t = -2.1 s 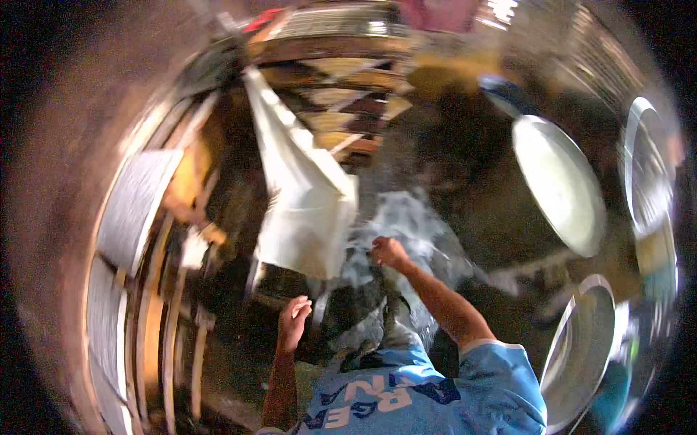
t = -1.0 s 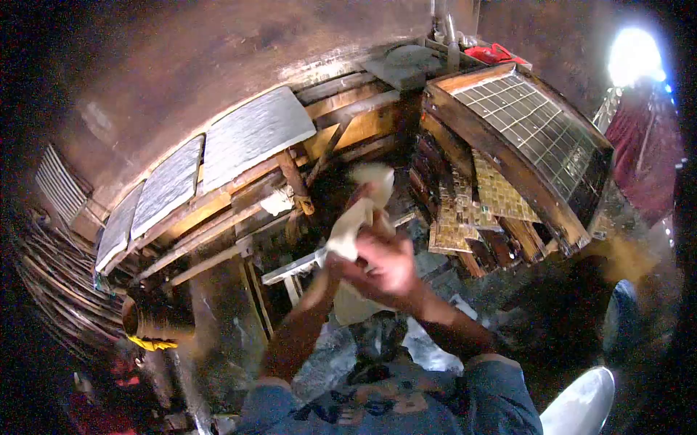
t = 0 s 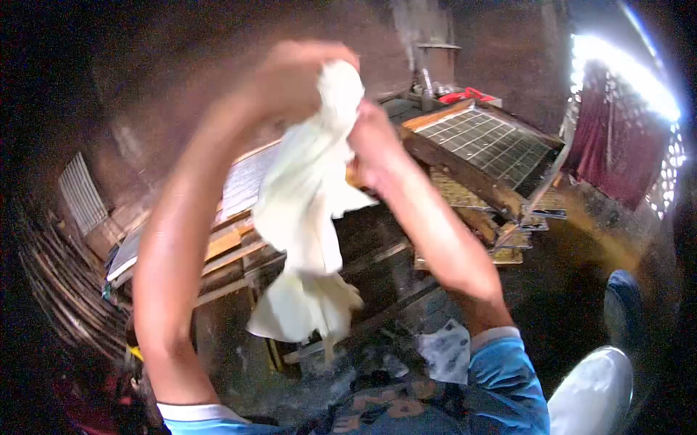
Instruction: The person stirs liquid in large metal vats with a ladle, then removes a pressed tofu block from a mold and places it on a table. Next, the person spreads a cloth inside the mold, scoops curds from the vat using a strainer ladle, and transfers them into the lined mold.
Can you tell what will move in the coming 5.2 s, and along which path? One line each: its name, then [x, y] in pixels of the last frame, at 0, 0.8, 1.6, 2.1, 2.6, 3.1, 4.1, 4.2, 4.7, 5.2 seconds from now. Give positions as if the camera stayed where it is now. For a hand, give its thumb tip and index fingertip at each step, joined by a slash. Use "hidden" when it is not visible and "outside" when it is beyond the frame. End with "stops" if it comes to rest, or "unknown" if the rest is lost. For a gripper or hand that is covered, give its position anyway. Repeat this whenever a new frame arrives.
white cloth: [310, 207] [518, 149] [440, 239] [350, 299] [355, 326] [353, 329] [435, 352] [436, 359] [409, 430] outside
square wooden mold with grid base: [485, 150] [482, 150] [429, 237] [360, 301] [353, 321] [343, 312] stops
left hand: [313, 101]/[349, 67] [505, 210]/[497, 203] [344, 248]/[348, 249] [307, 336]/[307, 337] [301, 348]/[299, 347] [300, 330]/[289, 324] [382, 360]/[374, 353] [376, 364]/[369, 362] [315, 404]/[308, 388] outside
right hand: [329, 109]/[319, 101] [550, 149]/[549, 138] [539, 197]/[535, 200] [403, 253]/[403, 247] [411, 298]/[415, 299] [387, 308]/[389, 300] [473, 317]/[470, 312] [489, 317]/[482, 314] [498, 414]/[499, 413] outside

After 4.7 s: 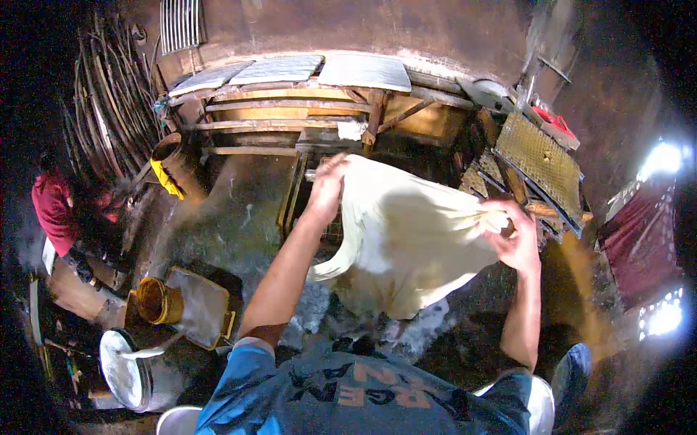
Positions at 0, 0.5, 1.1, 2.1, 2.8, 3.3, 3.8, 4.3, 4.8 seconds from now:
white cloth: [405, 237] [324, 241] [280, 150] [323, 256] [364, 221] [377, 166] [361, 167] [360, 190] [360, 215]
left hand: [356, 171]/[358, 159] [297, 184]/[304, 177] outside [172, 196]/[173, 183] [199, 166]/[213, 162] [257, 91]/[260, 99] [304, 108]/[302, 115] [315, 143]/[314, 144] [298, 242]/[298, 251]
right hand: [488, 219]/[491, 206] [349, 221]/[360, 205] [354, 292]/[365, 282] [548, 259]/[549, 253] [544, 195]/[540, 189] [507, 122]/[505, 113] [451, 121]/[451, 121] [423, 145]/[426, 146] [421, 253]/[421, 258]

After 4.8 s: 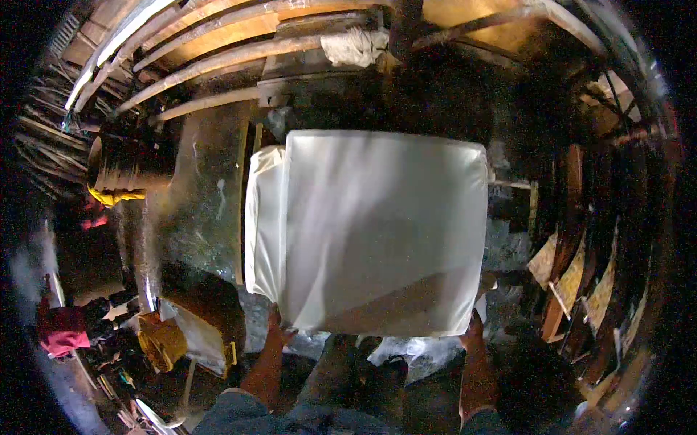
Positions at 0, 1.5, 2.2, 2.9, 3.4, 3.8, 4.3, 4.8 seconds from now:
white cloth: [379, 233] [408, 283] stops
left hand: [278, 306]/[283, 308] [348, 417]/[353, 410] [323, 429]/[323, 424] outside outside outside [303, 422]/[301, 415] [314, 412]/[315, 404]
right hand: [470, 309]/[467, 309] outside outside outside outside outside outside outside

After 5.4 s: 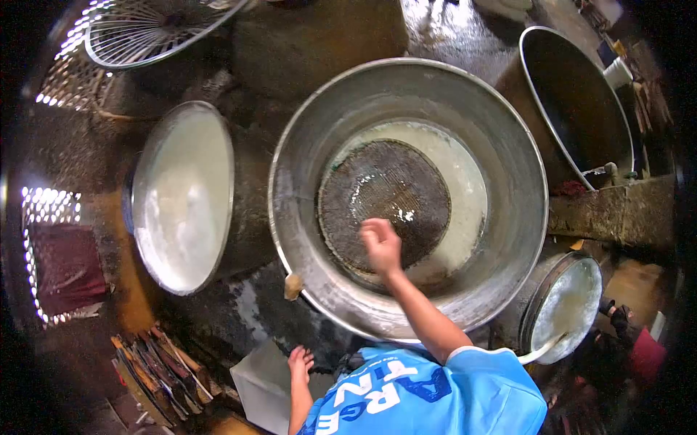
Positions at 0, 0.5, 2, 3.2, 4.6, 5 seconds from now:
metal ladle with wooden handle: [293, 287] [293, 287] [293, 287] hidden [265, 334] [410, 211]
round woven bamboo strainer: [383, 207] [386, 202] outside [458, 413] hidden hidden
left hand: [302, 352]/[302, 348] [290, 332]/[290, 331] [317, 346]/[320, 346] [379, 420]/[378, 415] [307, 370]/[310, 369] [299, 299]/[306, 295]
right hand: [367, 238]/[367, 230] [436, 232]/[438, 234] outside [464, 421]/[464, 421] [294, 313]/[279, 302] [441, 243]/[446, 240]

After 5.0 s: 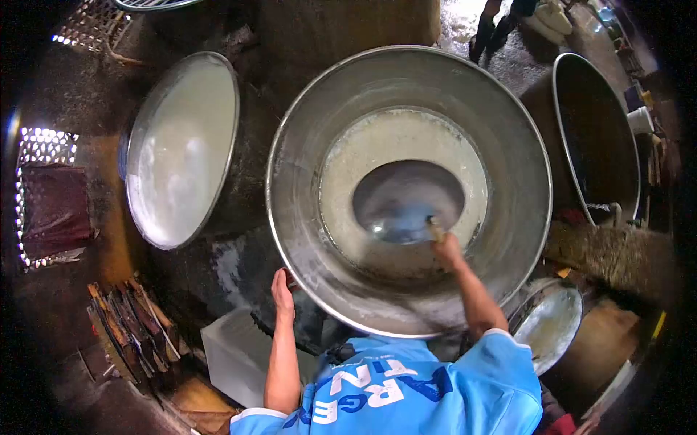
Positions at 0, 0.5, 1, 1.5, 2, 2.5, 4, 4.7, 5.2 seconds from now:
metal ladle with wooden handle: [408, 202] [425, 227] [406, 255] [403, 227] [288, 279] [264, 360] [434, 136] [394, 206] [422, 178]
left hand: [280, 272]/[288, 269] [284, 266]/[286, 267] [285, 269]/[285, 271] [284, 334]/[284, 329] [337, 405]/[338, 400] [373, 429]/[368, 426] [309, 221]/[319, 226] [308, 213]/[319, 222] [293, 277]/[293, 269]
right hand: [434, 241]/[438, 239] [464, 227]/[467, 217] [445, 259]/[440, 255] [451, 269]/[454, 268] [309, 326]/[309, 322] [277, 378]/[278, 376] [463, 157]/[470, 155] [434, 210]/[432, 208] [483, 194]/[487, 193]

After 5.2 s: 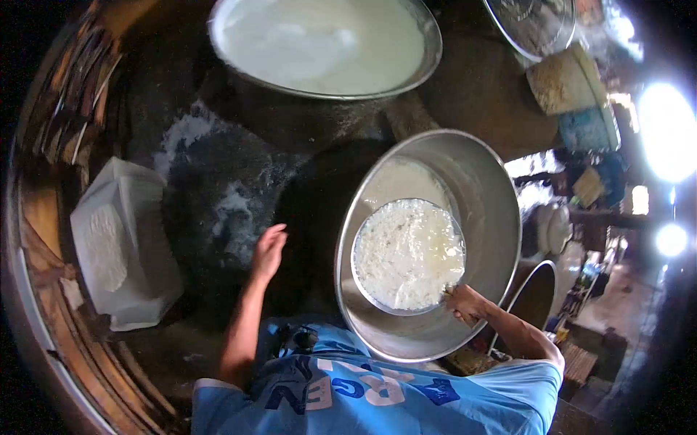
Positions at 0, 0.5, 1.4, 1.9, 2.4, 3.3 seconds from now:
metal ladle with wooden handle: [408, 257] [393, 254] [182, 272] [394, 129] [531, 259] [506, 246]
left hand: [282, 236]/[282, 229] [259, 356]/[263, 352] [342, 413]/[342, 404] [354, 347]/[344, 339] [531, 230]/[521, 232] [530, 229]/[511, 231]
right hand: [447, 305]/[450, 307] [453, 309]/[449, 303] [216, 298]/[221, 297] [459, 217]/[466, 194] [524, 289]/[523, 290] [500, 276]/[501, 277]

